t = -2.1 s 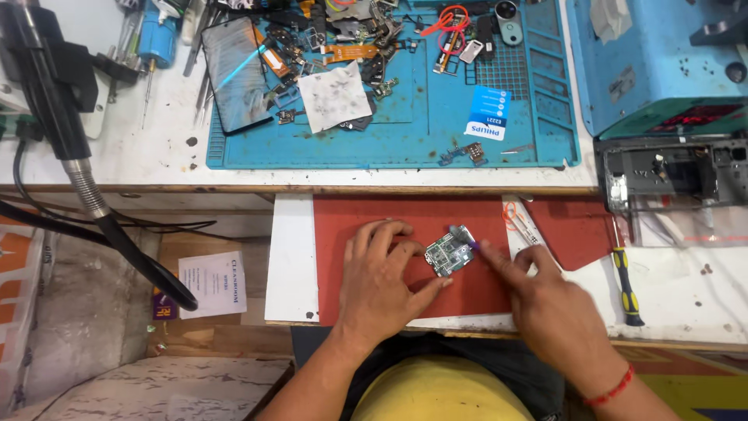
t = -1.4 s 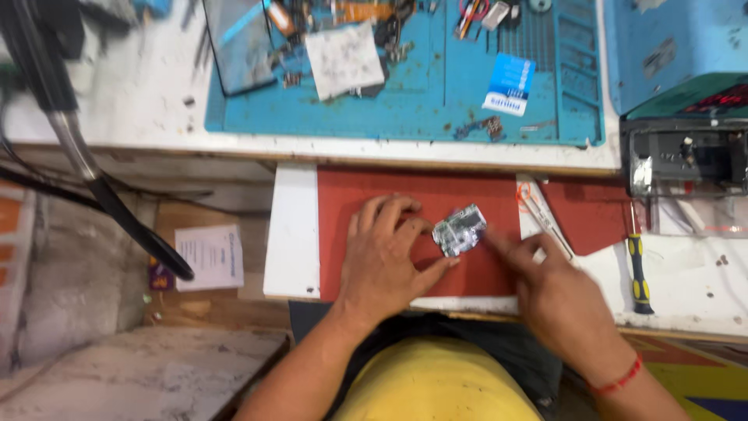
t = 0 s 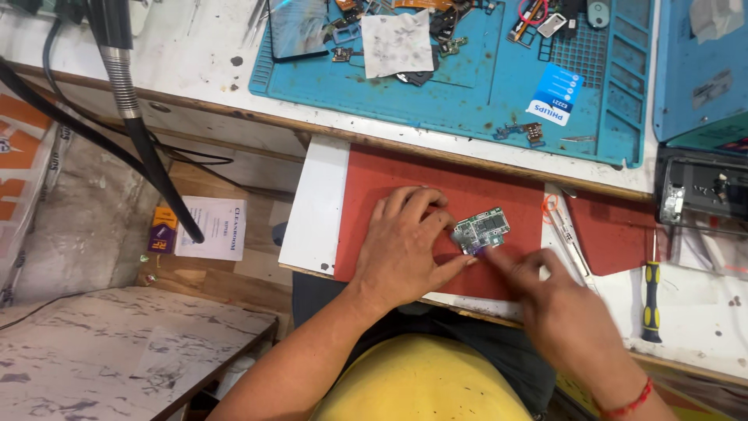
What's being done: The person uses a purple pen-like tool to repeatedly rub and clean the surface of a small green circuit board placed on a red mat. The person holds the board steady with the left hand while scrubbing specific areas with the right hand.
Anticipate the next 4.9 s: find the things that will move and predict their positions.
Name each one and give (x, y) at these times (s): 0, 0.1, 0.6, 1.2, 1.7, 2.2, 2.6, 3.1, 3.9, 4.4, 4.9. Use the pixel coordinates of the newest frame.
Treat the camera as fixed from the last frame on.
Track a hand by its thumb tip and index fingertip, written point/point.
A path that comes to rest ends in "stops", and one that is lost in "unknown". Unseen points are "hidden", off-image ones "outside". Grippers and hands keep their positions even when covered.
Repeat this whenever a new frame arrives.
purple toothbrush: (478, 250) (506, 226) (506, 240) (495, 245) (501, 236) (497, 240) (474, 256) (483, 245) (456, 262) (467, 278) (447, 227)
left hand: (466, 262)/(445, 226) (469, 264)/(446, 229) (470, 262)/(447, 225) (469, 263)/(452, 225) (471, 262)/(453, 224) (467, 261)/(450, 223) (469, 258)/(450, 222) (473, 257)/(451, 220) (463, 250)/(480, 258) (449, 293)/(459, 276) (433, 254)/(452, 234)
right hand: (528, 287)/(498, 239) (533, 289)/(507, 237) (538, 297)/(511, 248) (533, 289)/(509, 240) (531, 274)/(510, 230) (532, 281)/(507, 233) (525, 299)/(495, 242) (526, 282)/(503, 232) (459, 303)/(479, 271) (506, 273)/(486, 250) (503, 252)/(508, 206)

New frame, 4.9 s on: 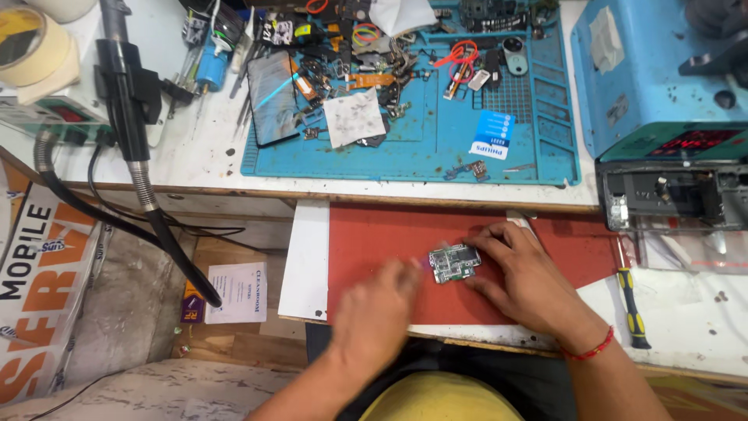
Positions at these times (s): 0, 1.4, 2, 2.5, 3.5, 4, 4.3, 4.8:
purple toothbrush: (418, 264) (418, 277) (434, 290) (486, 281) (474, 289) (468, 269) (456, 282) (460, 286)
small green circuit board: (455, 262) (449, 267) (448, 259) (446, 269) (436, 264) (433, 265) (434, 266) (439, 270)
left hand: (409, 292)/(424, 270) (398, 297)/(406, 280) (423, 296)/(441, 295) (447, 290)/(423, 252) (440, 289)/(418, 261) (432, 293)/(409, 264) (433, 289)/(406, 262) (437, 301)/(408, 277)
right hand: (473, 281)/(469, 238) (467, 285)/(465, 245) (440, 327)/(442, 319) (518, 330)/(493, 281) (510, 346)/(482, 293) (507, 325)/(476, 277) (490, 326)/(463, 281) (502, 322)/(472, 273)

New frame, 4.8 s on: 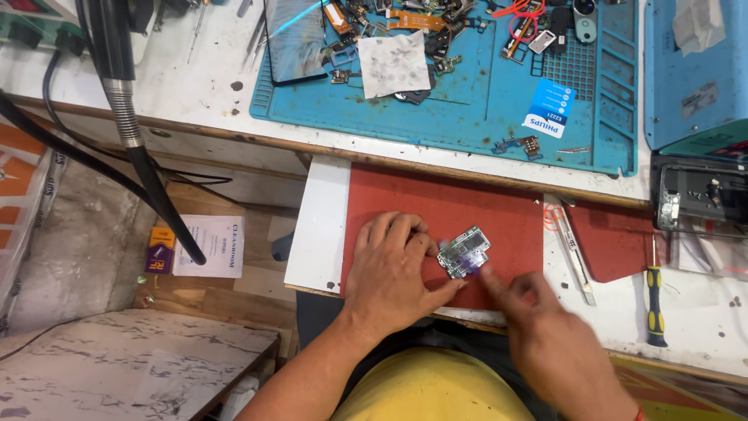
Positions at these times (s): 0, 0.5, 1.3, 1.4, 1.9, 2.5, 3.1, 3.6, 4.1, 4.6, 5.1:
purple toothbrush: (477, 269) (489, 277) (490, 260) (473, 275) (484, 257) (473, 266) (464, 270) (468, 261) (466, 268) (476, 255) (493, 234)
left hand: (458, 285)/(426, 256) (458, 282)/(428, 247) (453, 281)/(429, 247) (455, 281)/(428, 247) (456, 281)/(431, 242) stops
right hand: (517, 310)/(491, 257) (526, 324)/(499, 271) (525, 311)/(495, 260) (519, 310)/(491, 257) (519, 305)/(493, 256) (510, 317)/(479, 269) (514, 306)/(482, 255) (513, 304)/(484, 255) (514, 306)/(482, 259) (517, 296)/(490, 249) (518, 292)/(497, 238)

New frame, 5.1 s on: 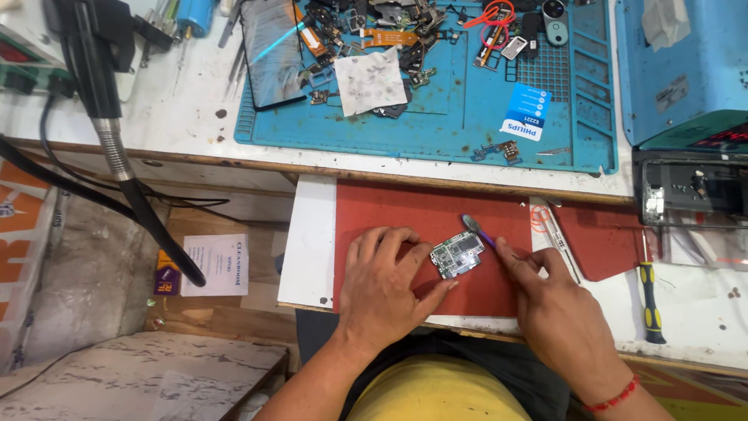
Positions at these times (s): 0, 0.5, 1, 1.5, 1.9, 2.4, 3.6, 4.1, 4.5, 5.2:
purple toothbrush: (489, 241) (482, 242) (478, 276) (486, 260) (475, 274) (481, 267) (494, 257) (435, 284) (439, 278) (442, 271)
left hand: (453, 287)/(429, 248) (452, 284)/(431, 249) (452, 285)/(432, 251) (453, 282)/(433, 247) (452, 284)/(433, 251) (451, 285)/(434, 250) (454, 287)/(427, 243) (448, 288)/(449, 264) (444, 273)/(462, 279) (406, 288)/(419, 271)
right hand: (517, 299)/(492, 245) (525, 298)/(497, 247) (534, 315)/(500, 256) (526, 310)/(500, 253) (525, 315)/(495, 255) (519, 305)/(493, 256) (527, 297)/(503, 252) (451, 321)/(454, 296) (465, 270)/(448, 229) (469, 268)/(460, 216)

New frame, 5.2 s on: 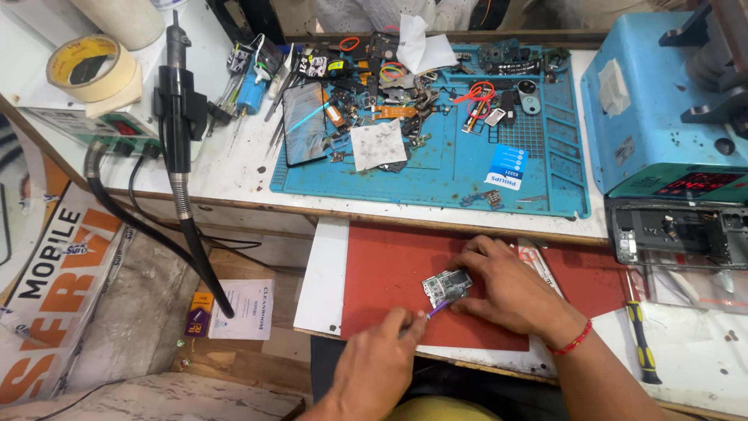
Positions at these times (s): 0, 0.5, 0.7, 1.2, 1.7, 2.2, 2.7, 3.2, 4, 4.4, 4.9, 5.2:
purple toothbrush: (434, 311) (416, 307) (420, 311) (413, 307) (408, 298) (414, 311) (411, 299) (402, 297) (411, 310) (403, 296) (416, 307) (411, 307)
small green circuit board: (448, 285) (443, 285) (443, 286) (441, 283) (440, 283) (436, 289) (438, 286) (437, 287) (428, 282) stops
left hand: (401, 327)/(414, 311) (399, 326)/(406, 310) (402, 327)/(408, 313) (397, 327)/(403, 311) (398, 331)/(403, 317) (411, 341)/(413, 326) (408, 332)/(411, 318) (395, 332)/(398, 316) (396, 331)/(399, 319) (395, 321)/(392, 314) (399, 326)/(400, 312) (403, 333)/(404, 320)
right hand: (457, 308)/(447, 262) (463, 303)/(446, 266) (462, 302)/(445, 265) (458, 300)/(443, 263) (463, 301)/(446, 264) (459, 297)/(442, 269) (465, 287)/(450, 266) stops

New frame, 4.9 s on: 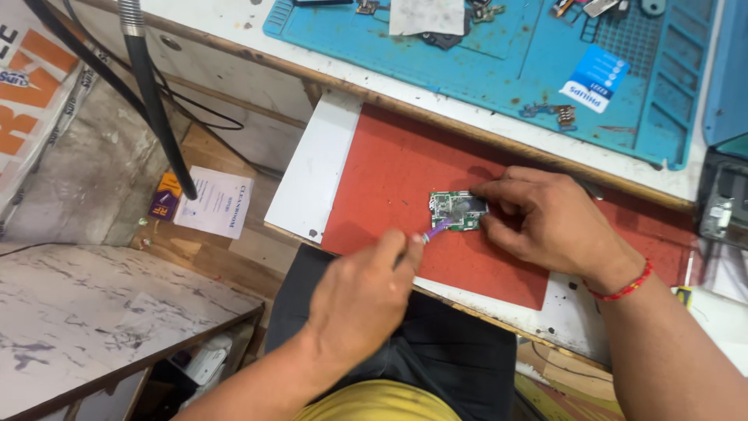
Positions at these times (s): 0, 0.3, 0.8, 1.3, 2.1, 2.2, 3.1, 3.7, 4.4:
purple toothbrush: (432, 232) (427, 230) (415, 210) (413, 225) (430, 241) (412, 221) (426, 206) (433, 208) (414, 222)
left hand: (404, 249)/(410, 233) (407, 259)/(412, 244) (398, 246)/(400, 235) (393, 253)/(401, 236) (398, 263)/(409, 241) (394, 252)/(402, 237) (411, 238)/(410, 231) (414, 235)/(422, 223) (399, 251)/(398, 248)

